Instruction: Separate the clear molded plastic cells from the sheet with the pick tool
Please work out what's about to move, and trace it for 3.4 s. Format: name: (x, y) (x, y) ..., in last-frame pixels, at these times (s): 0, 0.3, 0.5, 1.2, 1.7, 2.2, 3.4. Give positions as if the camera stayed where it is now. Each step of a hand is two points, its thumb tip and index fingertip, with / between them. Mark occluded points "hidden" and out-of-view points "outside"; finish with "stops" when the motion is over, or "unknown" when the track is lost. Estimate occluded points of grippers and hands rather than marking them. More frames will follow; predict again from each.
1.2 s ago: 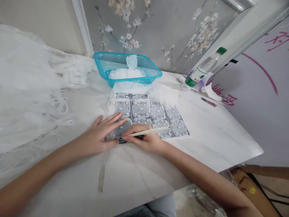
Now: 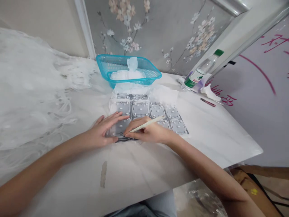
cream pen-shaped pick tool: (144, 126) (149, 127) (151, 127) (143, 127) (145, 126) (141, 131) (202, 113)
left hand: (119, 137)/(127, 118) (120, 137)/(127, 118) (117, 137)/(127, 119) (122, 136)/(126, 120) (120, 139)/(125, 120) (119, 138)/(125, 120) (117, 132)/(122, 128)
right hand: (127, 136)/(126, 139) (131, 138)/(128, 139) (135, 136)/(131, 138) (127, 138)/(125, 140) (129, 137)/(126, 138) (126, 139)/(123, 141) (189, 106)/(188, 103)

